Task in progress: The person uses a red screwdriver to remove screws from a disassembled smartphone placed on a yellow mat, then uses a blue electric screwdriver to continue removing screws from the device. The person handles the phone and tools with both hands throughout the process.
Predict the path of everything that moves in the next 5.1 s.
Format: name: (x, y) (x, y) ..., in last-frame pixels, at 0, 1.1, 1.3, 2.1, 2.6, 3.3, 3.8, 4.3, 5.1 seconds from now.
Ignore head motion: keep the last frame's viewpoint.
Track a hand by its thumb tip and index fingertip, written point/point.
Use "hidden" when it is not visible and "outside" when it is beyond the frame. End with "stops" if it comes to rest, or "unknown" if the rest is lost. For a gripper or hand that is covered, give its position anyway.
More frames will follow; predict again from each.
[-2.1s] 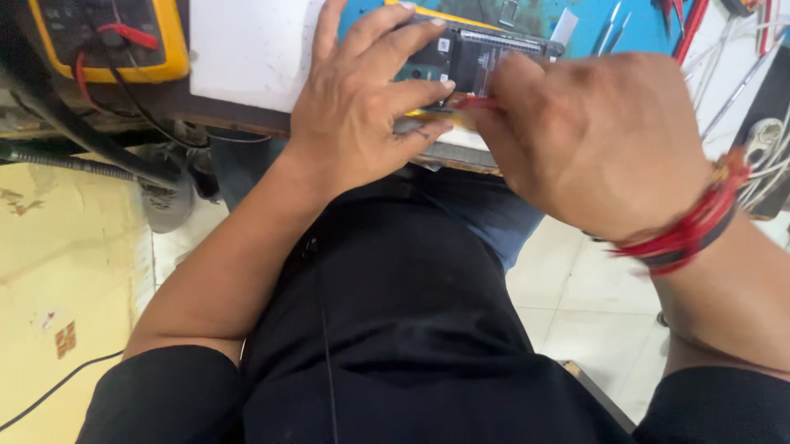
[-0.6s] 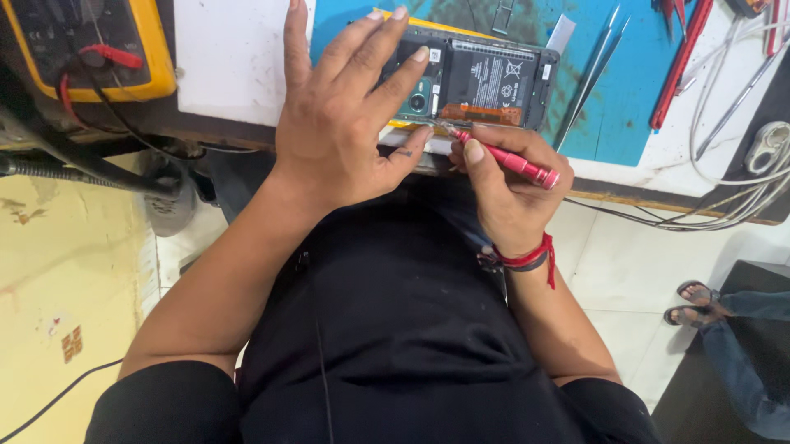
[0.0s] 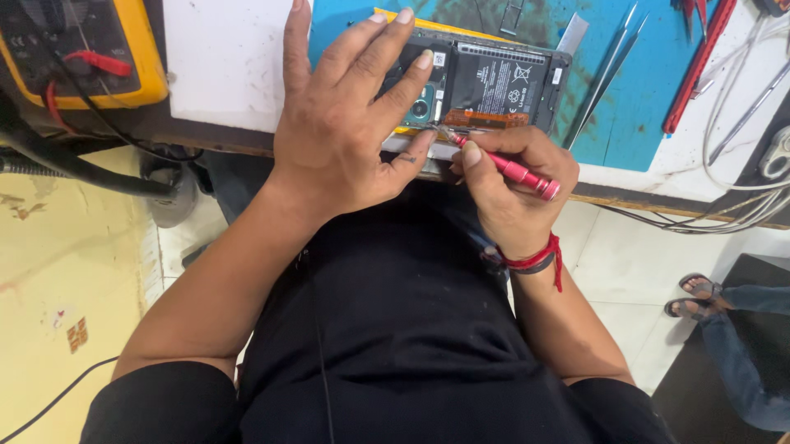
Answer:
red screwdriver: (506, 166) hidden hidden (492, 90) (469, 89) (413, 114) hidden hidden hidden
disassembled smartphone: (467, 81) (454, 85) (454, 85) (454, 85) (454, 85) (459, 84) (439, 63) (389, 75) (383, 67)
left hand: (415, 139)/(417, 69) (400, 115)/(366, 27) (401, 107)/(365, 40) (395, 102)/(392, 89) (418, 130)/(391, 47) (419, 134)/(366, 14) (398, 124)/(360, 10) (408, 126)/(362, 6) (420, 129)/(369, 8)

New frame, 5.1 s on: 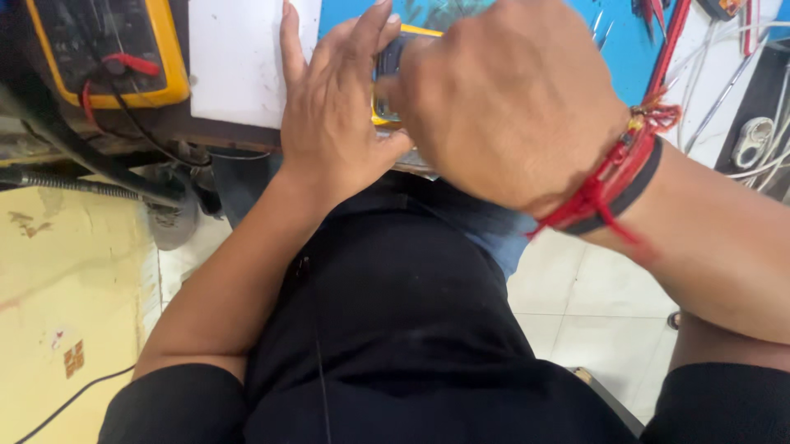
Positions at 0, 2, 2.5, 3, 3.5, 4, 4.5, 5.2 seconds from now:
red screwdriver: hidden hidden hidden hidden hidden (472, 20) (471, 25) (475, 0)
disassembled smartphone: (393, 62) (452, 74) stops
left hand: (427, 122)/(382, 5) (395, 112)/(373, 71) (364, 38)/outside (377, 46)/outside (389, 54)/(371, 14) (382, 55)/(379, 36) (378, 62)/(376, 42) (364, 40)/(364, 13)
right hand: (412, 85)/(423, 77) outside outside unknown

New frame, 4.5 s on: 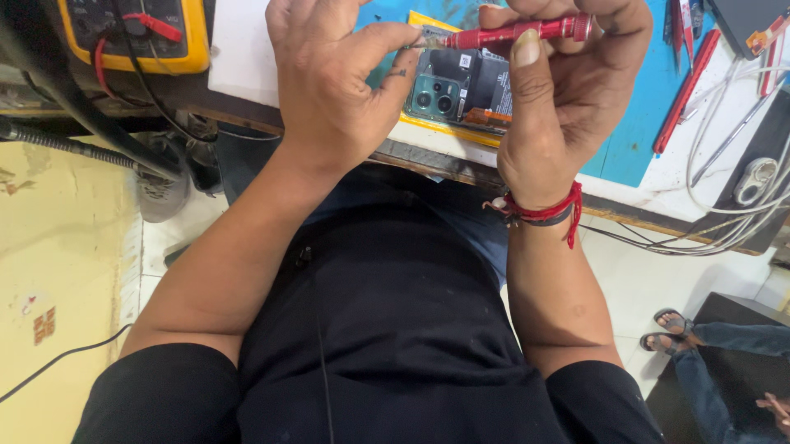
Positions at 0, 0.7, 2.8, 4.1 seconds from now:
red screwdriver: (512, 35) (519, 9) hidden (518, 84)
left hand: (407, 59)/(409, 39) (396, 35)/(401, 7) (430, 87)/(436, 72) (433, 86)/(437, 67)

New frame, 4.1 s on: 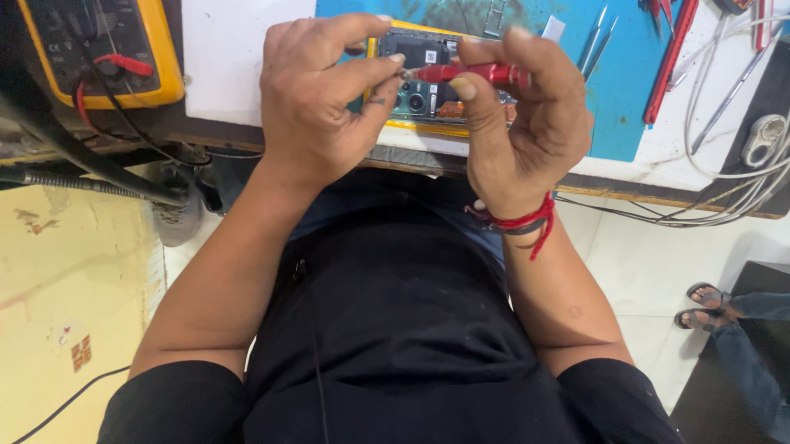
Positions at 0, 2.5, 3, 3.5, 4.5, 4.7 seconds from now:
red screwdriver: (472, 74) hidden hidden hidden (505, 31) (504, 34)
disassembled smartphone: (452, 84) (447, 86) (439, 82) stops
left hand: (397, 87)/(396, 68) (420, 135)/(404, 13) (414, 33)/outside (399, 44)/(386, 9) (405, 56)/(399, 51) (409, 60)/(402, 50)

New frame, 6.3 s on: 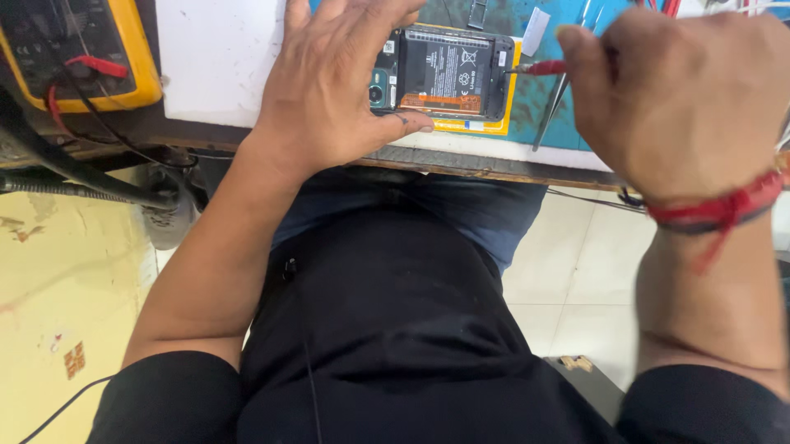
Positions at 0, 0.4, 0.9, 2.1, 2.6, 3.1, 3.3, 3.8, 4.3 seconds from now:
red screwdriver: (553, 67) (569, 47) (589, 13) (555, 75) (554, 82) (554, 83) (553, 82) (557, 94) (546, 98)
left hand: (419, 124)/(410, 4) (416, 125)/(407, 11) (420, 126)/(408, 9) (456, 106)/(450, 89) stops
right hand: (563, 66)/(594, 64) (573, 45)/(616, 57) (583, 47)/(615, 53) (575, 68)/(610, 40) (568, 78)/(610, 49) (559, 80)/(613, 51) (558, 80)/(610, 53) (565, 96)/(635, 65) (549, 102)/(610, 71)

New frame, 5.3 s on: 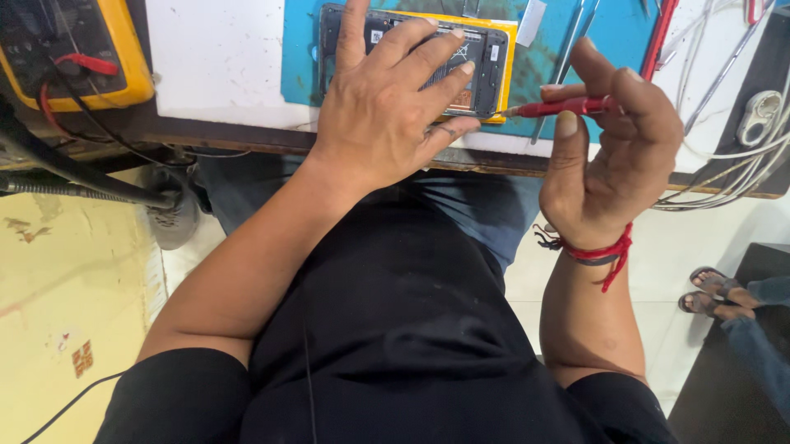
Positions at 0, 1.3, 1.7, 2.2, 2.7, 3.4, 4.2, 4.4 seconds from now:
red screwdriver: (568, 107) (526, 120) (521, 121) (681, 43) (625, 67) (561, 94) (556, 104) (568, 96)
disassembled smartphone: (413, 62) (413, 66) (415, 66) (421, 66) (421, 67) (398, 60) stops
left hand: (462, 126)/(455, 77) (463, 127)/(456, 76) (465, 129)/(458, 79) (461, 126)/outside (457, 130)/(448, 12) (460, 100)/(456, 87) (456, 104)/(457, 91) (460, 102)/(461, 83)
right hand: (566, 113)/(624, 78) (523, 122)/(563, 119) (527, 131)/(572, 136) (638, 50)/(657, 41) outside (568, 96)/(627, 55) (554, 102)/(631, 58) (567, 94)/(645, 52)

